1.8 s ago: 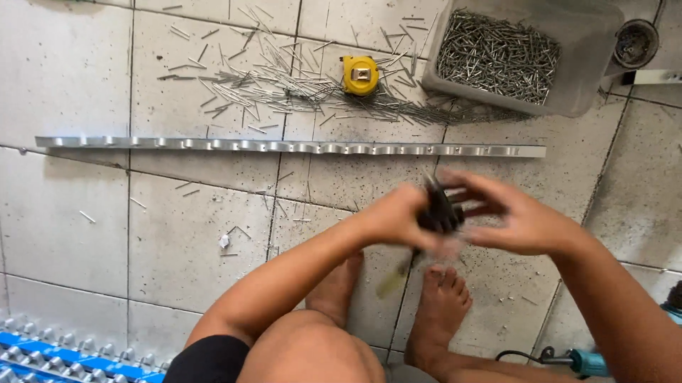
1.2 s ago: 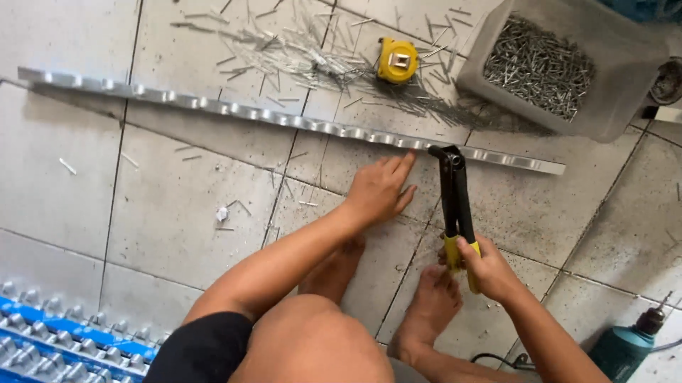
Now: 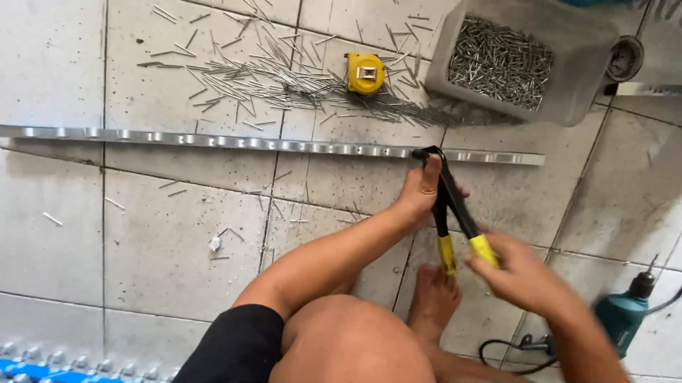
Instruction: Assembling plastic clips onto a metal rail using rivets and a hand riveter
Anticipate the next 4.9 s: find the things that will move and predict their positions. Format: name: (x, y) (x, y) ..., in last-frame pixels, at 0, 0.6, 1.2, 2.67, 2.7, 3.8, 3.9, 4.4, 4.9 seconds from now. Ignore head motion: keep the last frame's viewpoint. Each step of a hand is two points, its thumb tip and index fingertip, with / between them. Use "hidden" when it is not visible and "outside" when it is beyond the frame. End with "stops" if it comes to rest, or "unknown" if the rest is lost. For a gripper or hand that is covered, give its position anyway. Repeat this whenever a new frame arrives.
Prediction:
black hand riveter with yellow grips: (450, 200) (447, 207) (447, 201) (429, 222) (429, 223) (437, 199) (437, 200) (436, 195) (436, 205)
silver rivet: hidden hidden hidden (453, 160) (454, 161) (397, 153) hidden hidden hidden
left hand: (431, 160)/(451, 187) (430, 164)/(449, 186) (435, 158)/(453, 186) (409, 237)/(410, 211) (408, 238)/(410, 212) (390, 180)/(375, 150) (388, 180)/(379, 150) (425, 141)/(449, 168) (418, 151)/(437, 180)
right hand: (472, 260)/(473, 256) (437, 266)/(451, 262) (433, 249)/(448, 239) (456, 169)/(453, 154) (455, 172)/(452, 159) (439, 243)/(435, 243) (439, 242)/(442, 244) (438, 245)/(448, 243) (431, 252)/(441, 243)

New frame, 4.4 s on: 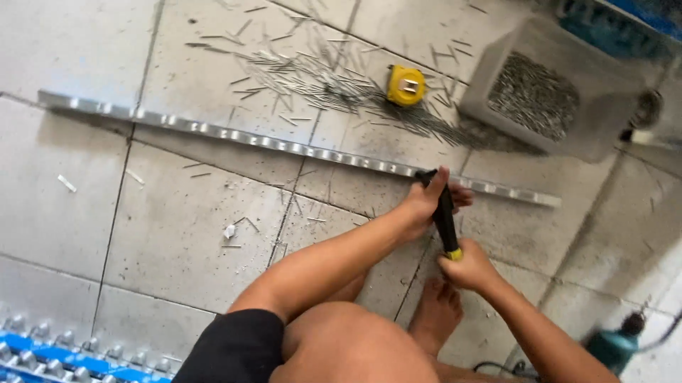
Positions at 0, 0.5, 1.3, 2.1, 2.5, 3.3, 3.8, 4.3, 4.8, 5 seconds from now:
black hand riveter with yellow grips: (443, 215) (442, 225) (450, 214) (410, 216) (425, 227) (400, 242) (342, 239) (397, 246) (414, 273) (416, 274)
silver rivet: hidden hidden hidden hidden hidden hidden (491, 306) (488, 298) (448, 246) (450, 238)
left hand: (444, 163)/(461, 191) (433, 171)/(447, 201) (443, 164)/(455, 187) (413, 242)/(406, 216) (427, 253)/(413, 222) (386, 261)/(387, 232) (347, 254)/(336, 229) (406, 265)/(392, 238) (393, 282)/(400, 260) (397, 275)/(402, 261)
right hand: (438, 264)/(446, 262) (430, 270)/(440, 262) (438, 262)/(446, 253) (508, 79)/(511, 68) (502, 84)/(497, 73) (494, 158)/(489, 146) (495, 328)/(507, 318) (490, 306)/(496, 304) (463, 255)/(463, 249) (466, 241)/(455, 232)

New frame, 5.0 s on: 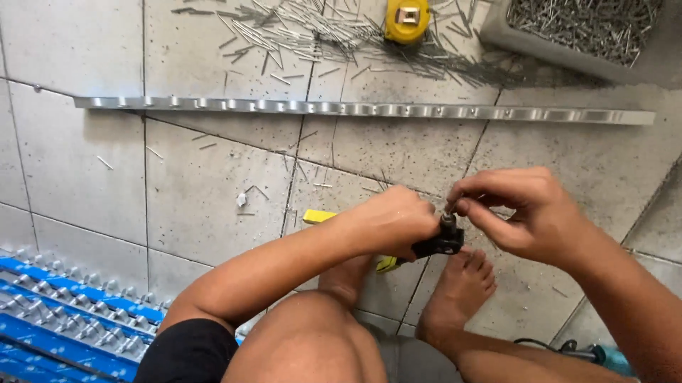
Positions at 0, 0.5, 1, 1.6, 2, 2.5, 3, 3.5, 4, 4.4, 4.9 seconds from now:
black hand riveter with yellow grips: (426, 245) (431, 241) (448, 174) (459, 160) (464, 161) (463, 155) (453, 163) (444, 166) (442, 169) (437, 155) (413, 193)
left hand: (405, 247)/(411, 231) (405, 241)/(415, 224) (469, 143)/(457, 157) (395, 164)/(390, 124) (399, 154)/(388, 113) (435, 172)/(434, 154) (420, 105)/(456, 135) (407, 107)/(444, 141) (402, 118)/(441, 149) (445, 181)/(435, 128) (414, 227)/(411, 188)
right hand: (466, 208)/(451, 199) (468, 198)/(457, 183) (459, 276)/(442, 220) (467, 198)/(477, 228) (487, 197)/(492, 221) (476, 214)/(493, 212) (452, 223)/(465, 217) (446, 225)/(461, 214) (444, 219)/(452, 217) (527, 231)/(532, 238) outside

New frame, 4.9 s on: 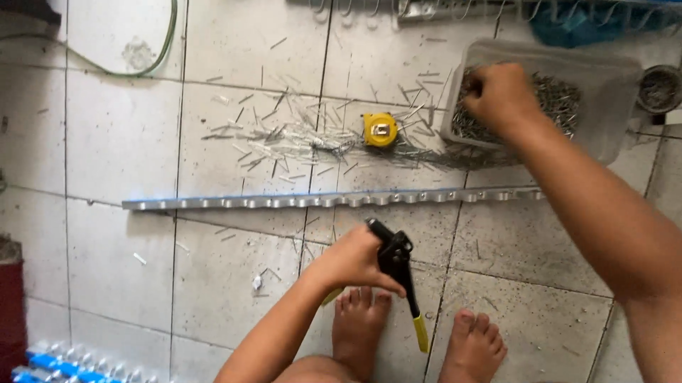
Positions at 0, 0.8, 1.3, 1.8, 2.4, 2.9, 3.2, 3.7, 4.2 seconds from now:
black hand riveter with yellow grips: (396, 266) (432, 286) (438, 288) (407, 258) (420, 227) (430, 211) (424, 214) (442, 216) (428, 233)
long metal rail with clips: (357, 198) (357, 198) (357, 198) (357, 198) (357, 198) (356, 183) (350, 179) (353, 188) (362, 194)
silver rivet: hidden (427, 243) (433, 237) (388, 212) hidden hidden hidden hidden hidden
left hand: (401, 296)/(395, 261) (412, 307)/(412, 273) (421, 307)/(424, 274) (425, 278)/(416, 267) (373, 223)/(361, 198) (384, 216)/(376, 183) (384, 220)/(381, 187) (413, 171)/(449, 191) (390, 188)/(427, 207)
right hand: (474, 99)/(474, 89) (424, 225)/(417, 231) (432, 222)/(425, 228) (437, 257)/(430, 205) (436, 253)/(434, 269) (449, 237)/(462, 243) (434, 243)/(453, 244) (454, 264)/(468, 267) (435, 288)/(453, 278)

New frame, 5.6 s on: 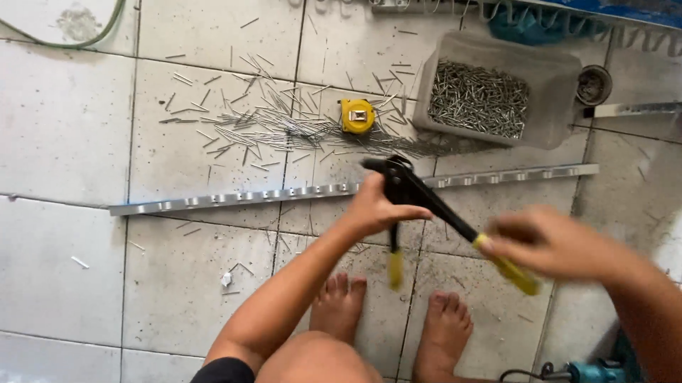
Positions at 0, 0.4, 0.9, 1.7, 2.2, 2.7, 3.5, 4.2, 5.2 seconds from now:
black hand riveter with yellow grips: (416, 197) (390, 237) (422, 251) (425, 213) (429, 216) (428, 218) (428, 227) (421, 223) (409, 245)
long metal rail with clips: (360, 188) (360, 188) (360, 188) (360, 188) (357, 187) (359, 191) (359, 191) (368, 194) (377, 189)
silver rivet: hidden hidden (428, 198) (380, 175) hidden hidden hidden hidden hidden
left hand: (427, 217)/(415, 192) (399, 270)/(370, 242) (410, 275)/(402, 243) (403, 218)/(393, 206) (369, 211)/(361, 188) (407, 172)/(433, 194) (397, 178)/(424, 200) (393, 188)/(417, 203) (405, 271)/(395, 239)
right hand: (484, 248)/(495, 263) (445, 99)/(441, 89) (434, 185)/(422, 183) (444, 246)/(426, 235) (450, 235)/(446, 243) (435, 257)/(449, 259) (439, 271)/(451, 262) (432, 261)/(440, 264) (470, 87)/(470, 75)

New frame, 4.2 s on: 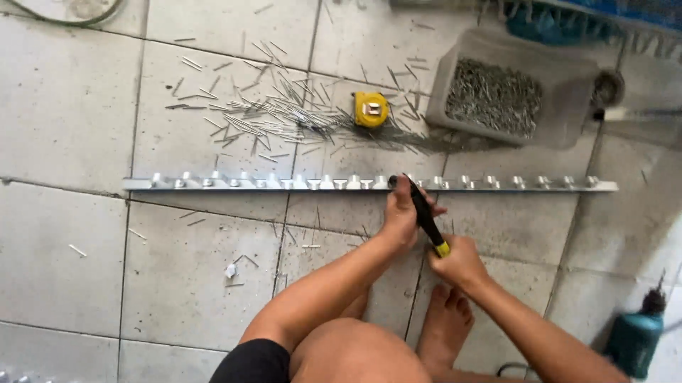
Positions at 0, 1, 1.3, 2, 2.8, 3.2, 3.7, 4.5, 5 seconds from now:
black hand riveter with yellow grips: (424, 216) (414, 240) (433, 246) (421, 247) (424, 242) (425, 235) (451, 204) (427, 212) (434, 200)
long metal rail with clips: (371, 184) (384, 181) (384, 181) (384, 181) (384, 181) (384, 181) (382, 173) (386, 175) (394, 169)
silver rivet: hidden hidden hidden hidden (437, 197) (431, 184) (400, 162) hidden hidden
left hand: (399, 180)/(421, 196) (408, 267)/(400, 233) (420, 271)/(415, 237) (409, 275)/(403, 243) (408, 263)/(409, 234) (418, 255)/(412, 231) (348, 192)/(348, 157) (360, 165)/(358, 160) (353, 165)/(354, 159)
right hand: (432, 254)/(439, 258) (488, 77)/(489, 65) (502, 95)/(496, 86) (515, 84)/(509, 86) (443, 208)/(430, 181) (449, 237)/(436, 189) (482, 243)/(467, 247) (454, 238)/(457, 228) (460, 222)/(473, 217)

